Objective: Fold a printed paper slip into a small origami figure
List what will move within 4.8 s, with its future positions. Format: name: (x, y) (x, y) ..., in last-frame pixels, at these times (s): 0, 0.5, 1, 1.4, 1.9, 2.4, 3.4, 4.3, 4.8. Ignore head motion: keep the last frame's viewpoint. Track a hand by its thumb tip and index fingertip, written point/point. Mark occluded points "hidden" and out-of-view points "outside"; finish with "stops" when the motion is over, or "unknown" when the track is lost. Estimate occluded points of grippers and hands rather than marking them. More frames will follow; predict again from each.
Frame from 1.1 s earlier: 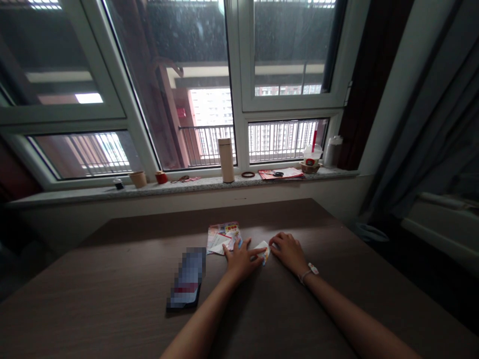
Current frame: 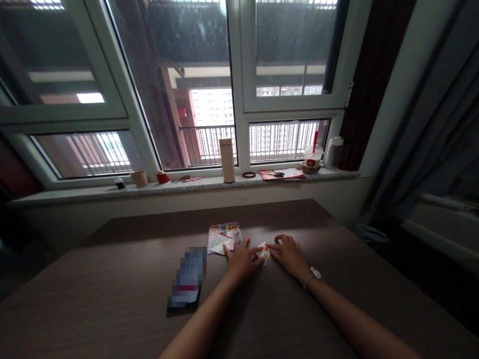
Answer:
left hand: (264, 260)/(262, 249) (264, 259)/(261, 248) (264, 259)/(262, 249) (263, 258)/(258, 247) (260, 260)/(259, 251) (260, 257)/(259, 255) (261, 255)/(261, 251) (262, 261)/(264, 259) (263, 262)/(262, 254)
right hand: (271, 249)/(267, 245) (270, 250)/(264, 243) (271, 249)/(268, 240) (269, 252)/(265, 252) (270, 250)/(265, 247) (270, 251)/(263, 249) (267, 255)/(265, 257) (270, 251)/(266, 249) (269, 254)/(264, 252)

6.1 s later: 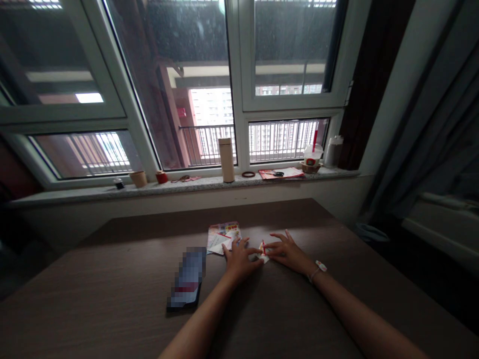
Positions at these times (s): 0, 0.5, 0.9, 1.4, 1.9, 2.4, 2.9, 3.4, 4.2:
right hand: (269, 259)/(263, 256) (269, 259)/(263, 256) (269, 259)/(264, 257) (269, 258)/(265, 257) (269, 250)/(267, 250) (270, 253)/(268, 251) (271, 255)/(270, 255) (267, 260)/(267, 260) (267, 249)/(267, 246)

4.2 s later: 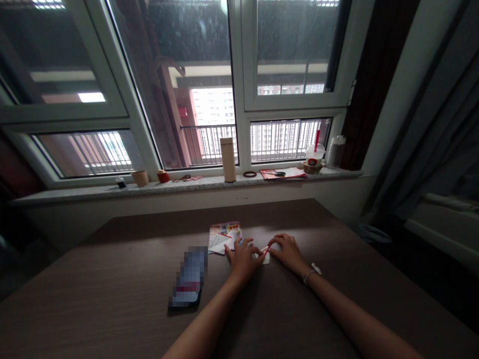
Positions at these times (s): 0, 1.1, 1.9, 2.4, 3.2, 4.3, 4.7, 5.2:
right hand: (269, 249)/(269, 246) (272, 247)/(270, 243) (272, 249)/(271, 247) (273, 246)/(271, 245) (270, 252)/(271, 247) (269, 261)/(271, 247) (270, 259)/(271, 248) (269, 263)/(271, 248)

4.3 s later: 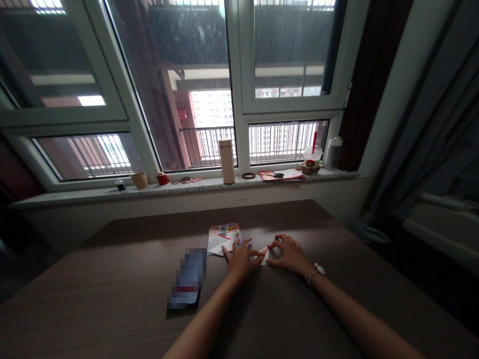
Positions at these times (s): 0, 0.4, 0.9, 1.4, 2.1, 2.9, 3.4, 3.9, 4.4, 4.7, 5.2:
right hand: (268, 262)/(270, 249) (268, 260)/(270, 250) (267, 264)/(270, 249) (272, 253)/(270, 246) (273, 250)/(271, 249) (269, 250)/(271, 250) (267, 263)/(271, 250) (266, 263)/(268, 248) (270, 259)/(265, 259) stops

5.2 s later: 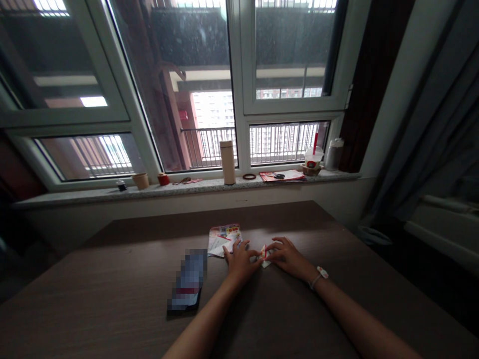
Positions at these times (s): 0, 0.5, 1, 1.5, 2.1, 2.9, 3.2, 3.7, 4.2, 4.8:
left hand: (261, 261)/(260, 255) (260, 259)/(259, 255) (262, 260)/(261, 255) (261, 255)/(260, 255) (260, 257)/(261, 258) (260, 256)/(261, 257) (259, 253)/(258, 255) (256, 252)/(256, 253) (258, 255)/(258, 256) (261, 258)/(261, 258)

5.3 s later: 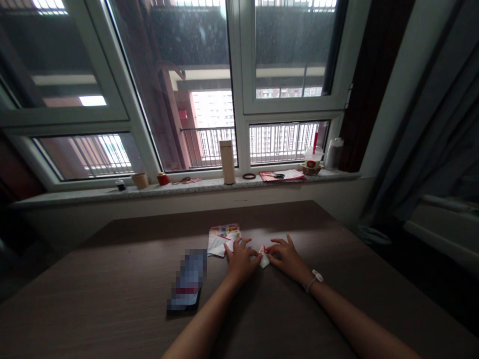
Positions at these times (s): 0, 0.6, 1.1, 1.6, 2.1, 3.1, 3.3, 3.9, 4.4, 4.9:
right hand: (267, 256)/(266, 258) (267, 262)/(267, 262) (269, 259)/(266, 261) (270, 266)/(266, 263) (268, 265)/(266, 264) (268, 254)/(269, 257) (268, 254)/(269, 258) (266, 254)/(270, 260) (266, 256)/(270, 253) (264, 257)/(267, 255)

